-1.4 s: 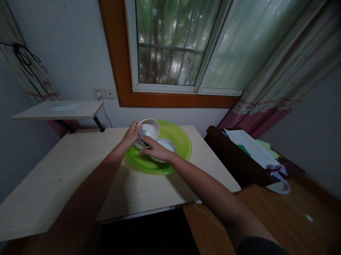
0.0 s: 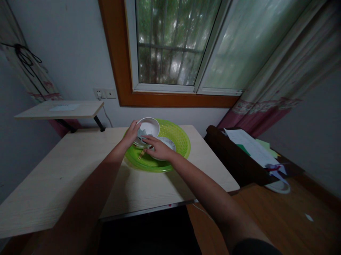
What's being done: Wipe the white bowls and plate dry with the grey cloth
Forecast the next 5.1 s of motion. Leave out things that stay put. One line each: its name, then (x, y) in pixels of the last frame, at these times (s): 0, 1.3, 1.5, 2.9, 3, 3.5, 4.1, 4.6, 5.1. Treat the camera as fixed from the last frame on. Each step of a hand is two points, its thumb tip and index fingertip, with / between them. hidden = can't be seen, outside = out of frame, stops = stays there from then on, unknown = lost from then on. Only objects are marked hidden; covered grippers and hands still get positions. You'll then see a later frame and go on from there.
grey cloth: (142, 135) (151, 131) (152, 129) (144, 139) (146, 139) (152, 130) (166, 130) (163, 124) (165, 131)
right hand: (144, 150)/(140, 140) (150, 141)/(148, 136) (154, 143)/(150, 133) (149, 151)/(141, 138) (148, 150)/(141, 139) (162, 131)/(158, 128) (171, 129)/(168, 124) (165, 129)/(166, 118) (158, 135)/(158, 133)

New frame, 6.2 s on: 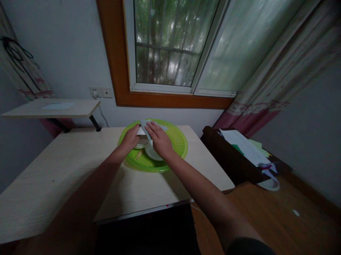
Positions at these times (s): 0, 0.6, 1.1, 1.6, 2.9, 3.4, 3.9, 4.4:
grey cloth: (148, 128) (154, 127) (158, 126) (147, 127) (156, 129) (162, 128) (152, 129) (160, 127)
left hand: (138, 137)/(144, 128) (140, 133)/(145, 124) (140, 135)/(144, 128) (136, 133)/(138, 126) (137, 134)/(141, 127) (141, 133)/(144, 126) (138, 135)/(143, 130) (136, 134)/(142, 126)
right hand: (154, 136)/(144, 126) (161, 137)/(157, 133) (158, 136)/(155, 126) (149, 140)/(143, 126) (157, 135)/(153, 123) (159, 134)/(156, 130) (157, 134)/(151, 124) (159, 136)/(156, 126)

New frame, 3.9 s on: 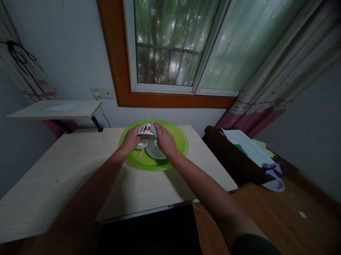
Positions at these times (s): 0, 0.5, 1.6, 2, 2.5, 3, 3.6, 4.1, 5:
grey cloth: (153, 130) (161, 127) (150, 129) (162, 128) (160, 129) (156, 129) (161, 129) (162, 127) (161, 132)
right hand: (158, 135)/(152, 124) (160, 136)/(157, 127) (156, 135)/(149, 124) (161, 135)/(156, 127) (160, 135)/(156, 125) (159, 136)/(154, 123) (158, 135)/(156, 127) (161, 134)/(158, 126) (157, 127)/(152, 130)

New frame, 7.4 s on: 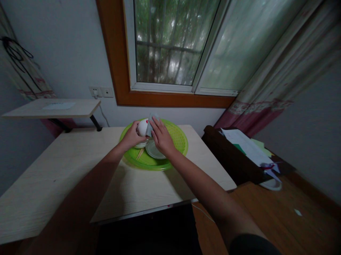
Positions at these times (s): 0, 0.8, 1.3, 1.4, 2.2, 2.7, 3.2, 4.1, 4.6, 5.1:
grey cloth: (152, 125) (154, 125) (151, 126) (154, 127) (157, 128) (153, 126) (152, 128) (157, 124) (160, 127) (160, 126)
right hand: (153, 132)/(150, 120) (155, 131)/(154, 118) (152, 133)/(149, 121) (155, 131)/(153, 119) (153, 132)/(158, 120) (150, 135)/(151, 119) (158, 130)/(153, 120) (156, 129)/(158, 117) stops

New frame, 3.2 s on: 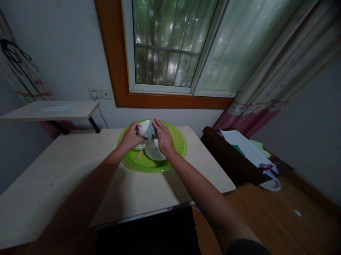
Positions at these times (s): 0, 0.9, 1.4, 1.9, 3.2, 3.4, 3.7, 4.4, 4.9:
grey cloth: (151, 130) (156, 126) (159, 128) (159, 128) (159, 130) (159, 130) (154, 126) (156, 128) (154, 124)
left hand: (146, 139)/(141, 126) (143, 131)/(135, 123) (146, 134)/(140, 123) (148, 135)/(143, 124) (145, 131)/(144, 127) (146, 132)/(143, 127) (148, 137)/(144, 127) (144, 131)/(141, 125) (146, 136)/(145, 126)
right hand: (156, 131)/(151, 121) (155, 130)/(157, 118) (152, 132)/(160, 119) (154, 132)/(158, 120) (154, 131)/(158, 122) (154, 131)/(158, 121) (146, 139)/(150, 121) (153, 131)/(157, 119) (151, 136)/(149, 122)

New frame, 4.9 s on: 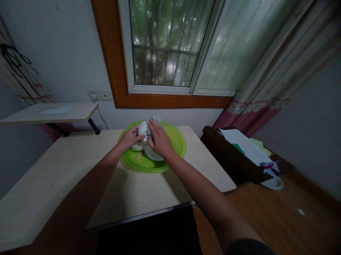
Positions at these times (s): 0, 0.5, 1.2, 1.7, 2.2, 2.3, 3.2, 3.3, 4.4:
grey cloth: (153, 125) (155, 129) (158, 130) (157, 130) (154, 128) (153, 126) (148, 131) stops
left hand: (145, 136)/(144, 127) (143, 132)/(140, 126) (146, 133)/(145, 128) (146, 134)/(145, 127) (144, 133)/(143, 128) (143, 132)/(142, 128) (142, 131)/(141, 128) stops
right hand: (150, 137)/(147, 122) (152, 131)/(155, 122) (155, 129)/(157, 122) (151, 133)/(158, 123) (153, 132)/(151, 123) (151, 136)/(147, 125) (146, 142)/(141, 132) (147, 140)/(142, 130) (146, 141)/(140, 132)

